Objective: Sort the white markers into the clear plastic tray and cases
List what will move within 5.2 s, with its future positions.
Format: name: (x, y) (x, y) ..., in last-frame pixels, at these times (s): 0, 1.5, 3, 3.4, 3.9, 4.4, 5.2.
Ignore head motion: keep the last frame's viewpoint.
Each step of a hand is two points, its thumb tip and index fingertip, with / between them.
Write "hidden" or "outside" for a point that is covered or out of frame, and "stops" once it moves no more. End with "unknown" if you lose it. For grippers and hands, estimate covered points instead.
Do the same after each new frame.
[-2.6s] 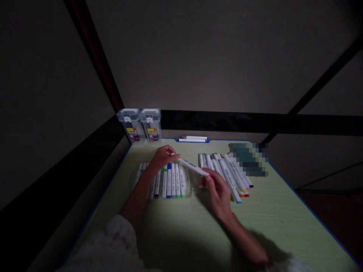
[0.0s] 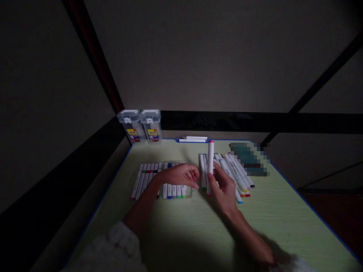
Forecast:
white marker with pink caps: (210, 167) (218, 169) (216, 169) (217, 172) stops
left hand: (197, 190)/(198, 181) (186, 180)/(188, 174) (186, 179)/(188, 173) (182, 176)/(185, 170) (181, 170)/(182, 166) (179, 162)/(178, 159) (184, 150)/(185, 142)
right hand: (209, 174)/(209, 162) (220, 174)/(220, 176) (215, 173)/(215, 168) (208, 178)/(205, 177) (201, 183)/(199, 186) (197, 185)/(195, 188) (196, 186)/(196, 190)

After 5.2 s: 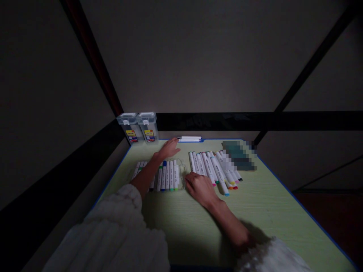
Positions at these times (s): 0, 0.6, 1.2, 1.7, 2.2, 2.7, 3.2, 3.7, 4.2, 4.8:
white marker with purple caps: (188, 141) (188, 141) (187, 141) (187, 144) (183, 146) (177, 152) (174, 159) (171, 160) (173, 161) (174, 167)
left hand: (179, 149)/(180, 141) (177, 146)/(176, 141) (176, 145)/(177, 143) (177, 147)/(177, 146) (173, 150)/(172, 148) (167, 156)/(166, 157) (163, 164)/(163, 164) (159, 170)/(160, 168) (161, 174)/(162, 171) (166, 178)/(165, 176)
right hand: (187, 180)/(187, 184) (186, 180)/(187, 185) (187, 181)/(187, 185) (187, 181)/(187, 185) (188, 181)/(187, 185) (188, 182)/(187, 185) (187, 181)/(186, 185) (186, 181)/(184, 185) (183, 183)/(178, 179) (182, 184)/(179, 171)

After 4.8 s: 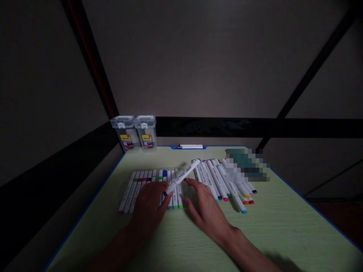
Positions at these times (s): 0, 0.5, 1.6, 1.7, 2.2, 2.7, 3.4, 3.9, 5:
white marker with purple caps: (182, 178) (183, 181) (183, 179) (183, 180) (183, 183) (183, 185) stops
left hand: (169, 192)/(168, 190) (172, 196)/(172, 195) (180, 204)/(179, 195) (181, 205)/(180, 196) (186, 211)/(183, 197) (187, 210)/(185, 197) (186, 210)/(189, 198) stops
right hand: (189, 199)/(185, 183) (189, 201)/(185, 181) (188, 201)/(183, 180) (188, 201)/(183, 181) (188, 201)/(178, 185) (188, 202)/(178, 186) (193, 201)/(179, 186) (192, 200)/(179, 188) (193, 195)/(181, 181)

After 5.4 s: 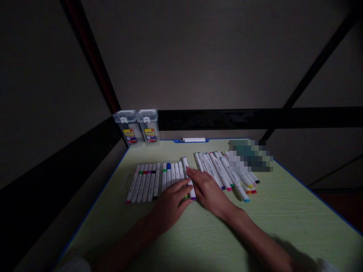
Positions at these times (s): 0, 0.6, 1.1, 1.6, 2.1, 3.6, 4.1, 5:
white marker with purple caps: (189, 178) (189, 178) (188, 179) (189, 180) (191, 179) (209, 170) stops
left hand: (190, 200)/(195, 189) (188, 202)/(192, 179) (186, 200)/(191, 179) (187, 201)/(192, 181) (186, 201)/(193, 182) (187, 203)/(194, 187) stops
right hand: (195, 185)/(185, 173) (195, 186)/(186, 172) (193, 187)/(185, 183) (193, 187)/(185, 185) (196, 186)/(184, 181) (222, 177)/(206, 172) (224, 177)/(207, 171) (207, 188)/(191, 187)

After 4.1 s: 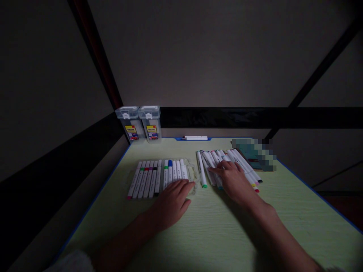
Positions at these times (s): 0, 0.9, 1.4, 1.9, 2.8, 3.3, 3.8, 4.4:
left hand: (188, 200)/(197, 185) (188, 199)/(197, 185) (188, 199)/(197, 185) (191, 193)/(195, 181) (189, 149)/(189, 142) (195, 146)/(192, 136) (197, 145)/(193, 137) (195, 144)/(192, 140)
right hand: (226, 175)/(209, 169) (209, 186)/(193, 185) (206, 189)/(193, 189) (202, 189)/(193, 187) (202, 188)/(196, 189) stops

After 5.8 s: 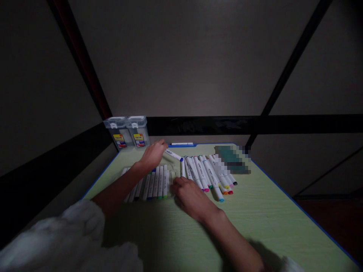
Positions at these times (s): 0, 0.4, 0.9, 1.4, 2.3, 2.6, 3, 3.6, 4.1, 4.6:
white marker with dark blue caps: (173, 155) (169, 173) (167, 185) (165, 185) (167, 183) stops
left hand: (162, 149)/(166, 151) (159, 167)/(164, 168) (157, 174)/(164, 173) (156, 175)/(164, 173) (163, 179)/(171, 174) stops
right hand: (178, 194)/(174, 195) (178, 192)/(174, 194) (175, 194)/(174, 195) (165, 203)/(166, 197) (166, 203)/(165, 199) (166, 202)/(166, 199) (166, 202)/(166, 196) (169, 201)/(165, 182) stops

